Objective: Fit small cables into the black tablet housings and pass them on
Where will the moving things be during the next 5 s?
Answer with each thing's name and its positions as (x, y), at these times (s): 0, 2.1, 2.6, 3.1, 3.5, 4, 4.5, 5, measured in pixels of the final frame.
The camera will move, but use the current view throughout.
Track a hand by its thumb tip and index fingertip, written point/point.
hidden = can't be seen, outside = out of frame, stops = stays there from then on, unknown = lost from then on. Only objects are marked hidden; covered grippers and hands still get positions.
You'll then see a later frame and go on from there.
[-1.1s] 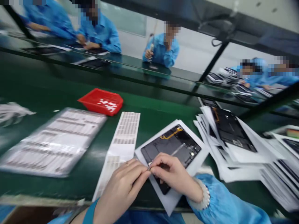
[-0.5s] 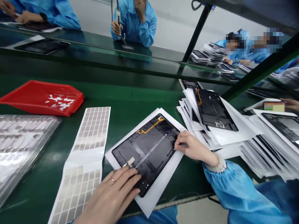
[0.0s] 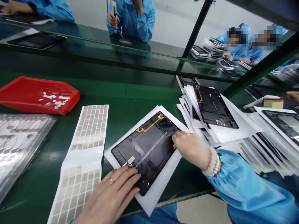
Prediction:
black tablet housing on white sheet: (146, 151) hidden (108, 80) hidden hidden hidden hidden hidden
small cable with round end: hidden hidden hidden hidden (8, 144) outside outside (12, 187)
left hand: (137, 190)/(142, 176) outside (11, 156)/(2, 157) (20, 149)/(6, 157) (13, 140)/(10, 141) outside outside outside

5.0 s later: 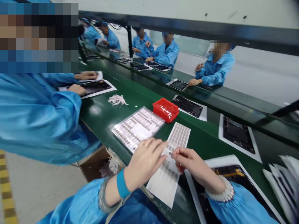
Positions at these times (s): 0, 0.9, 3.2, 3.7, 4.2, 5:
black tablet housing on white sheet: (229, 190) (238, 198) (262, 137) (243, 135) stops
black tablet housing on white sheet: (238, 134) (238, 134) (238, 134) (236, 134) (234, 190) (234, 190)
small cable with round end: (171, 154) outside hidden hidden hidden hidden
left hand: (163, 150)/(166, 142) (202, 214)/(210, 212) unknown
right hand: (171, 154)/(176, 161) (267, 222)/outside (223, 126)/(225, 126) (244, 141)/(242, 139) outside/(242, 219) (174, 164)/(173, 168)

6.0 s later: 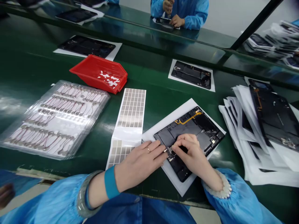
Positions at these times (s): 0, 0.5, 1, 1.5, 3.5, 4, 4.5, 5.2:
small cable with round end: hidden hidden hidden hidden hidden (94, 101) (37, 128) (50, 137)
left hand: (163, 160)/(166, 155) (164, 161)/(166, 154) (166, 160)/(169, 151) (167, 155)/(169, 151) (81, 110)/(81, 114) (100, 104)/(97, 100) (39, 123)/(51, 127) (32, 147)/(52, 136)
right hand: (173, 146)/(173, 151) (173, 145)/(173, 151) (176, 143)/(175, 147) (182, 137)/(179, 138) (159, 147)/(161, 146) (112, 156)/(117, 160) (12, 135)/(50, 136) (53, 139)/(62, 140)

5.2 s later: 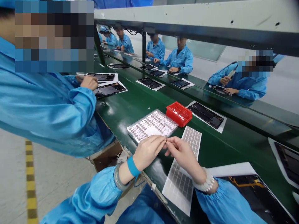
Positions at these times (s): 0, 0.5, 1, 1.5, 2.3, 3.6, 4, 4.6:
black tablet housing on white sheet: (248, 198) (248, 198) (248, 198) (246, 208) (254, 210) (220, 121) stops
black tablet housing on white sheet: (287, 161) (287, 161) (287, 161) (287, 161) (287, 161) (258, 141) (291, 174) (269, 216)
white sheet of grey stickers: (183, 171) (183, 171) (183, 171) (183, 171) (183, 171) (183, 171) (183, 171) (184, 163)
small cable with round end: (166, 141) (178, 148) outside outside (281, 210) hidden hidden hidden
left hand: (164, 142)/(167, 141) (164, 141)/(170, 131) outside/(239, 222) outside outside unknown
right hand: (167, 142)/(164, 144) (178, 148)/(181, 155) outside outside (283, 206)/(283, 211) (278, 144)/(283, 145) outside outside/(249, 222)

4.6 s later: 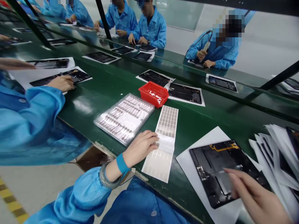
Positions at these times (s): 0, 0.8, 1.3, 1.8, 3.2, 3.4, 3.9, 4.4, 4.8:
small grey sticker: hidden (159, 141) (212, 159) (201, 171) (201, 171) (202, 170) (202, 170) (202, 171) (204, 171)
left hand: (157, 145)/(159, 141) (160, 142)/(155, 143) (180, 164)/(179, 155) (193, 173)/(197, 175) (197, 181)/(201, 173) (198, 179)/(199, 172) (201, 180)/(202, 172) (201, 181)/(197, 168) (200, 182)/(203, 168)
right hand: (220, 178)/(215, 173) (161, 141)/(161, 143) (213, 156)/(216, 163) (204, 169)/(204, 175) (218, 163)/(214, 163) (216, 163)/(213, 165) (213, 162)/(211, 166) stops

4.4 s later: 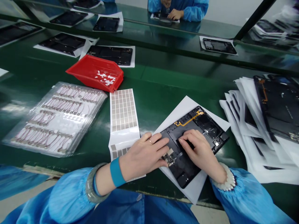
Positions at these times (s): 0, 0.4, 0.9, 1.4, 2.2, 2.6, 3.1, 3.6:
black tablet housing on white sheet: (192, 144) (192, 146) (179, 140) (179, 140) (179, 140) (179, 140) (179, 140) (184, 145)
small cable with round end: hidden hidden hidden (54, 107) (27, 128) (55, 126) (137, 162) (216, 144)
left hand: (169, 164)/(165, 151) (169, 164)/(171, 149) (76, 129)/(83, 130) (50, 106)/(59, 112) (15, 137)/(35, 129) (22, 126)/(40, 121) (131, 169)/(137, 171) (166, 175)/(172, 165)

